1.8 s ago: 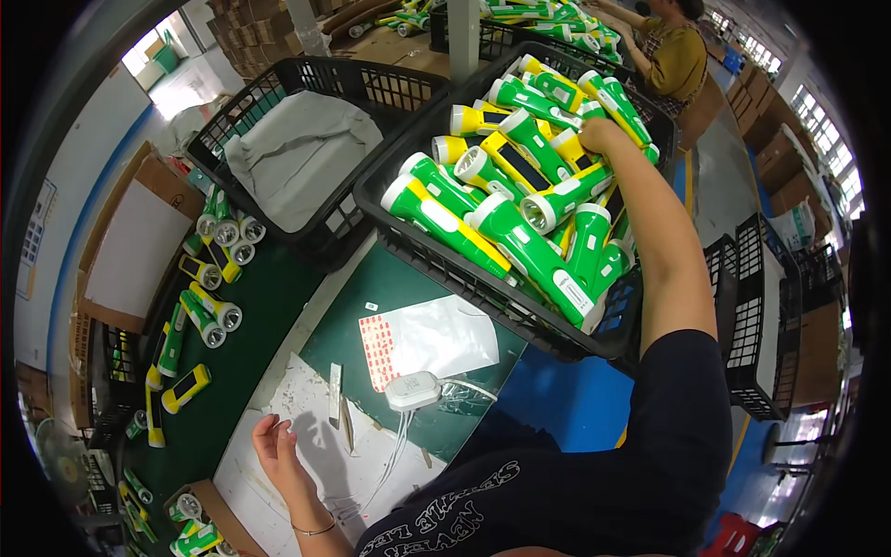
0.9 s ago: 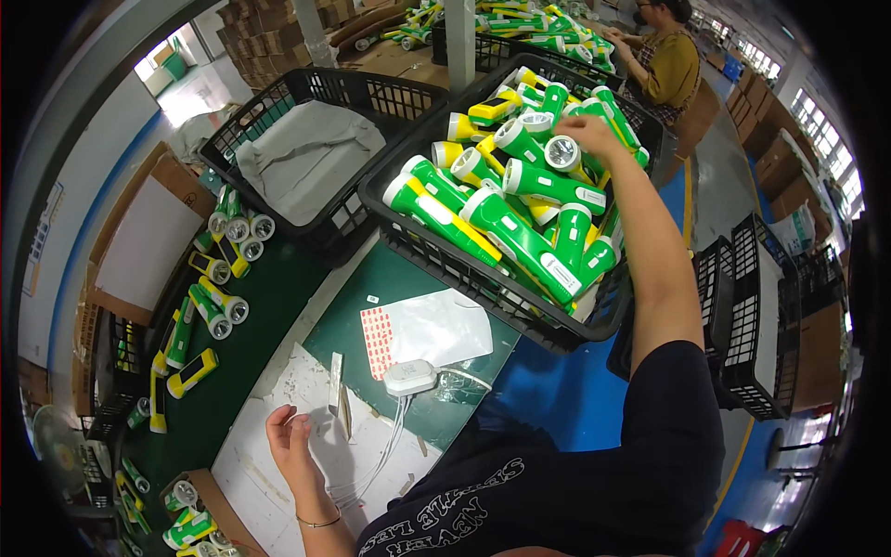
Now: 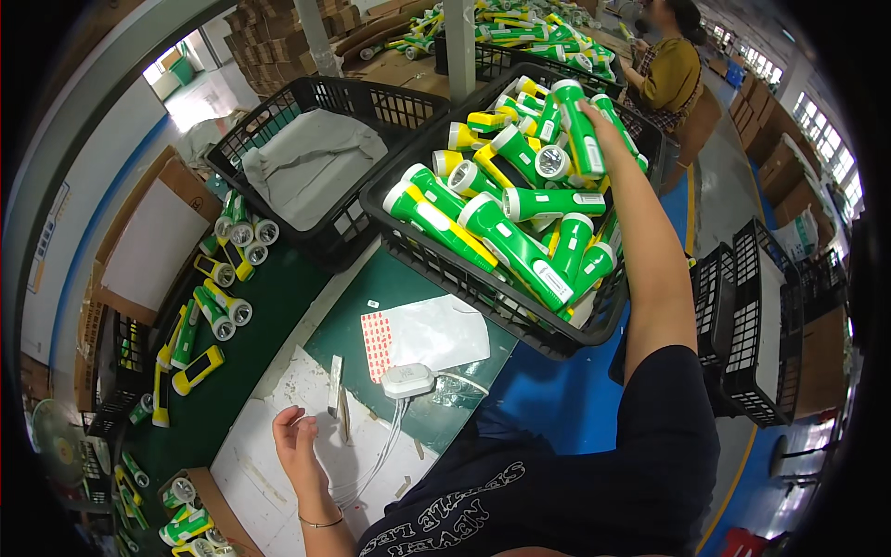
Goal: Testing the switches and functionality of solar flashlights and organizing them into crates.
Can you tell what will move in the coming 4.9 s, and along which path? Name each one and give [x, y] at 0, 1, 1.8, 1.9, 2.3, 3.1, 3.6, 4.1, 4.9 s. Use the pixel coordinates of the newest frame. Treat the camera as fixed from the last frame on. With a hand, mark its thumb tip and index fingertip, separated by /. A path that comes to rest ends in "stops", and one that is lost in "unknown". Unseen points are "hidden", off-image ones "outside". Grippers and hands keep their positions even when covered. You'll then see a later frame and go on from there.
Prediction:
green and yellow solar flashlight: [260, 224] [260, 224] [260, 224] [260, 225] [235, 241] [294, 452] [304, 451] [300, 456] [310, 472]
left hand: [302, 423]/[292, 409] [298, 432]/[287, 419] [275, 450]/[267, 437] [278, 452]/[270, 439] [266, 460]/[256, 447] [260, 450]/[280, 440] [272, 452]/[283, 438] [252, 462]/[278, 443] [306, 514]/[288, 494]
right hand: [581, 102]/[570, 116] [470, 81]/[481, 66] [268, 255]/[258, 228] [270, 254]/[259, 224] [250, 279]/[233, 252] [311, 450]/[311, 434] [311, 472]/[311, 465] [340, 518]/[347, 506] [326, 482]/[290, 445]

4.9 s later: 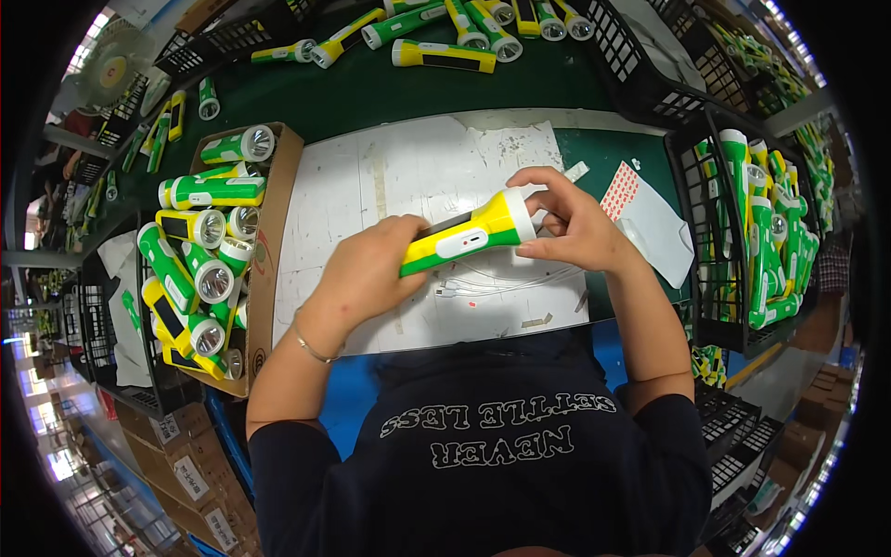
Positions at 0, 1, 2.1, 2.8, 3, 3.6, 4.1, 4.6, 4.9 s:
green and yellow solar flashlight: [468, 233] [458, 213] [766, 154] hidden hidden hidden hidden hidden hidden
green and yellow solar flashlight: [443, 57] [443, 57] [443, 57] [465, 71] [450, 107] [432, 201] [437, 203] [419, 201] [430, 203]
white charging cable: [494, 283] [504, 250] [509, 274] stops
left hand: [419, 271]/[422, 234] [463, 260]/[437, 212] [438, 184]/[439, 147] [431, 182]/[432, 157] [420, 173]/[435, 160] [415, 168]/[451, 189] [436, 177]/[451, 176] [386, 165]/[430, 173] [449, 186]/[445, 173]
right hand: [518, 259]/[508, 189] [484, 232]/[488, 234] [758, 192]/[773, 199] [505, 98]/[517, 73] [480, 137]/[504, 134] [484, 254]/[493, 254] [483, 240]/[487, 233] [453, 332]/[470, 321] [449, 234]/[490, 237]

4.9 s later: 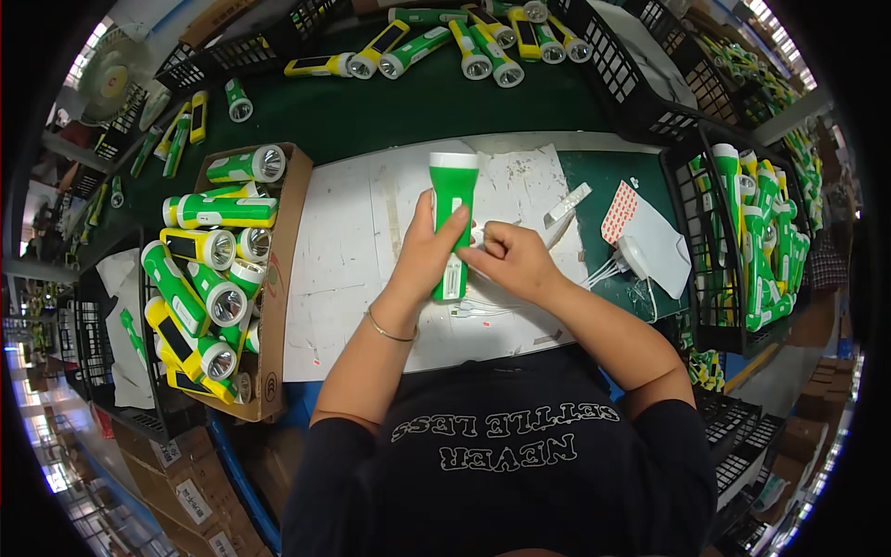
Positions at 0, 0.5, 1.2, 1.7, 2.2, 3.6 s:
green and yellow solar flashlight: [451, 227] [468, 243] [442, 233] [473, 231] [435, 222] hidden
white charging cable: [517, 293] [517, 293] [499, 267] [525, 252] [516, 281] [516, 281]
left hand: [464, 209]/[458, 196] [425, 284]/[420, 248] [447, 278]/[421, 235] [467, 271]/[445, 222] [445, 244]/[443, 215] [439, 219]/[447, 194]
right hand: [463, 256]/[503, 258] [518, 258]/[502, 196] [472, 262]/[475, 250] [493, 249]/[492, 249] [495, 276]/[496, 249] [503, 105]/[496, 68]

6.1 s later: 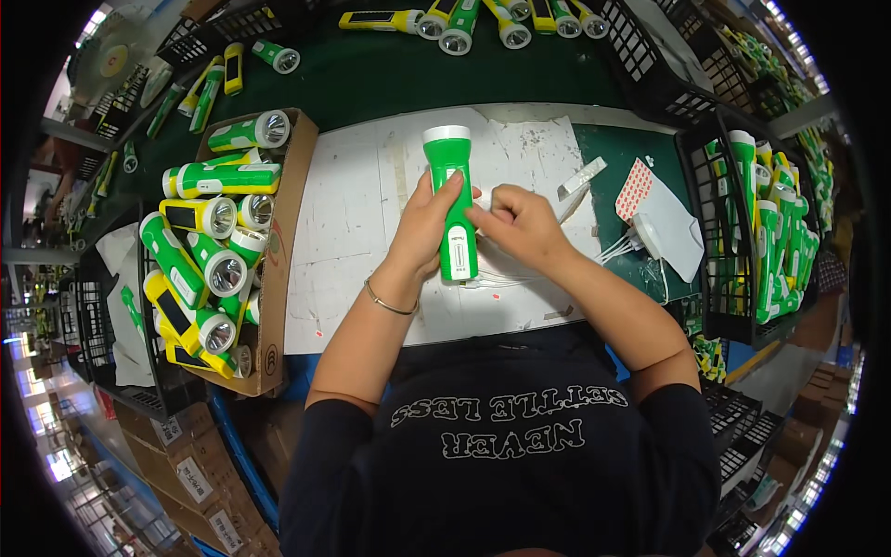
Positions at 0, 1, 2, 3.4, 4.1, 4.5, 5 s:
green and yellow solar flashlight: [454, 205] [453, 211] [472, 197] [790, 208] hidden hidden hidden
green and yellow solar flashlight: [459, 25] [459, 25] [459, 25] [459, 25] [459, 25] [497, 232] [452, 201]
white charging cable: [532, 251] [532, 251] [551, 218] [550, 265] stops
left hand: [455, 174]/[461, 172] [451, 272]/[444, 214] [481, 252]/[464, 182] [466, 181]/[471, 156] [459, 187]/[465, 168] [473, 212]/[494, 195] [437, 165]/[467, 178]
right hand: [472, 214]/[513, 224] [492, 234]/[486, 185] [519, 212]/[518, 212] [786, 220]/[797, 238] [492, 73]/[492, 40] [572, 217]/[527, 195] [521, 208]/[511, 168]

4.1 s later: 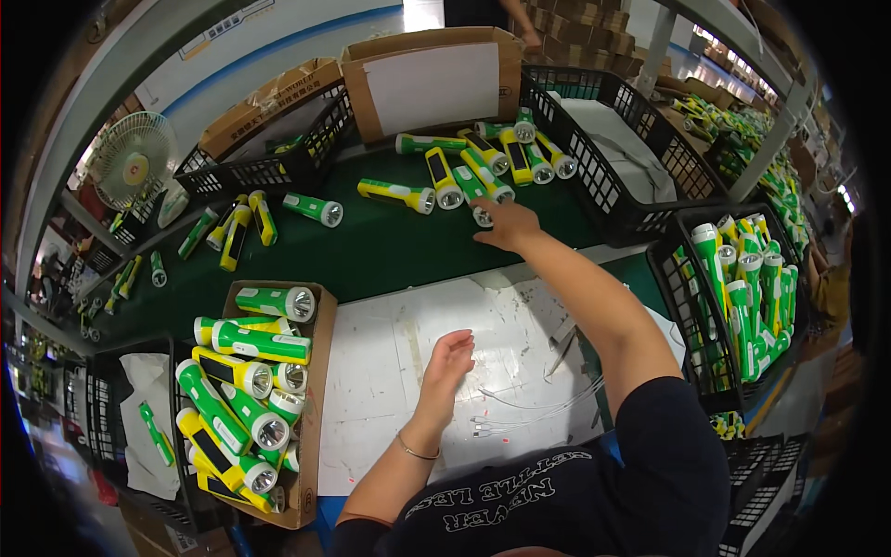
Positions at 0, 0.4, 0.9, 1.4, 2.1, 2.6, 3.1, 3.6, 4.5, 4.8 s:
green and yellow solar flashlight: [475, 196] [500, 396] [459, 366] [467, 370] [487, 425] [493, 421] [503, 397] [477, 378] [465, 376] [466, 381]
left hand: [465, 356]/[468, 336] [479, 381]/[495, 360] [445, 338]/[470, 345] [452, 341]/[483, 349] [480, 370]/[493, 349] [495, 369]/[500, 348] [492, 370]/[515, 358] [475, 356]/[484, 352] [466, 359]/[469, 343] [481, 366]/[476, 348]
right hand: [482, 238]/[478, 205] [559, 373]/[522, 366] [517, 369]/[507, 337] [481, 410]/[482, 395] [474, 474]/[471, 473] [475, 469]/[478, 471] [482, 438]/[477, 434] [513, 410]/[519, 408] [465, 406]/[490, 398] [510, 363]/[527, 358]

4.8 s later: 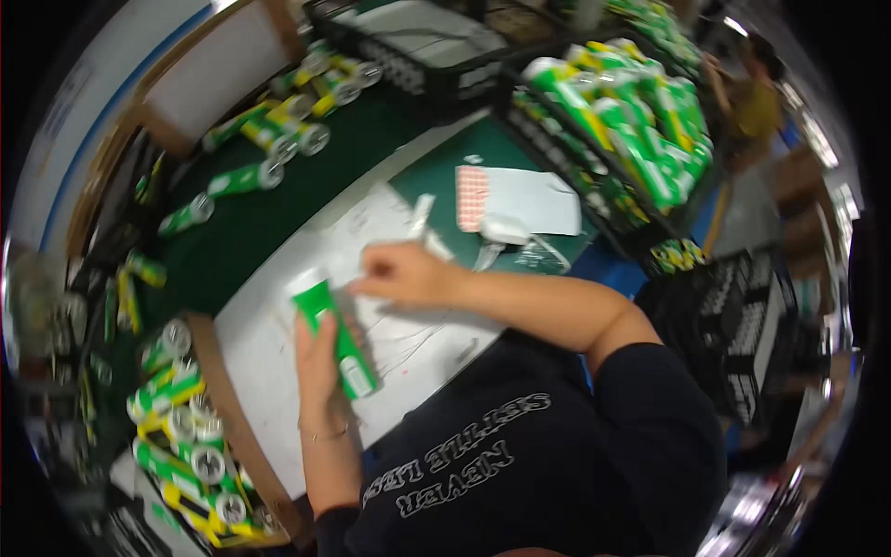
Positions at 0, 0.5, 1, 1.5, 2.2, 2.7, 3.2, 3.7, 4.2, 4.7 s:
green and yellow solar flashlight: [333, 334] [344, 332] [322, 321] [339, 306] [340, 303] [344, 303] [380, 336] [373, 310] [362, 336] [356, 328]
white charging cable: [378, 362] [378, 362] [358, 345] [364, 316] [367, 307] [366, 306] [405, 337] [405, 337] [405, 337] hidden
left hand: [333, 314]/[325, 297] [328, 391]/[311, 367] [346, 362]/[318, 341] [361, 344]/[322, 321] [365, 339]/[323, 320] [360, 338]/[317, 319] [405, 381]/[390, 339] [387, 355]/[351, 323] [339, 310]/[358, 295] [332, 302]/[355, 289]
right hand: [356, 298]/[377, 282] [399, 317]/[353, 268] [373, 339]/[370, 322] [369, 311]/[373, 311] [369, 302]/[372, 302] [370, 306]/[374, 306] [360, 278]/[366, 267] [348, 273]/[362, 265] [373, 254]/[371, 270] [396, 310]/[403, 326]

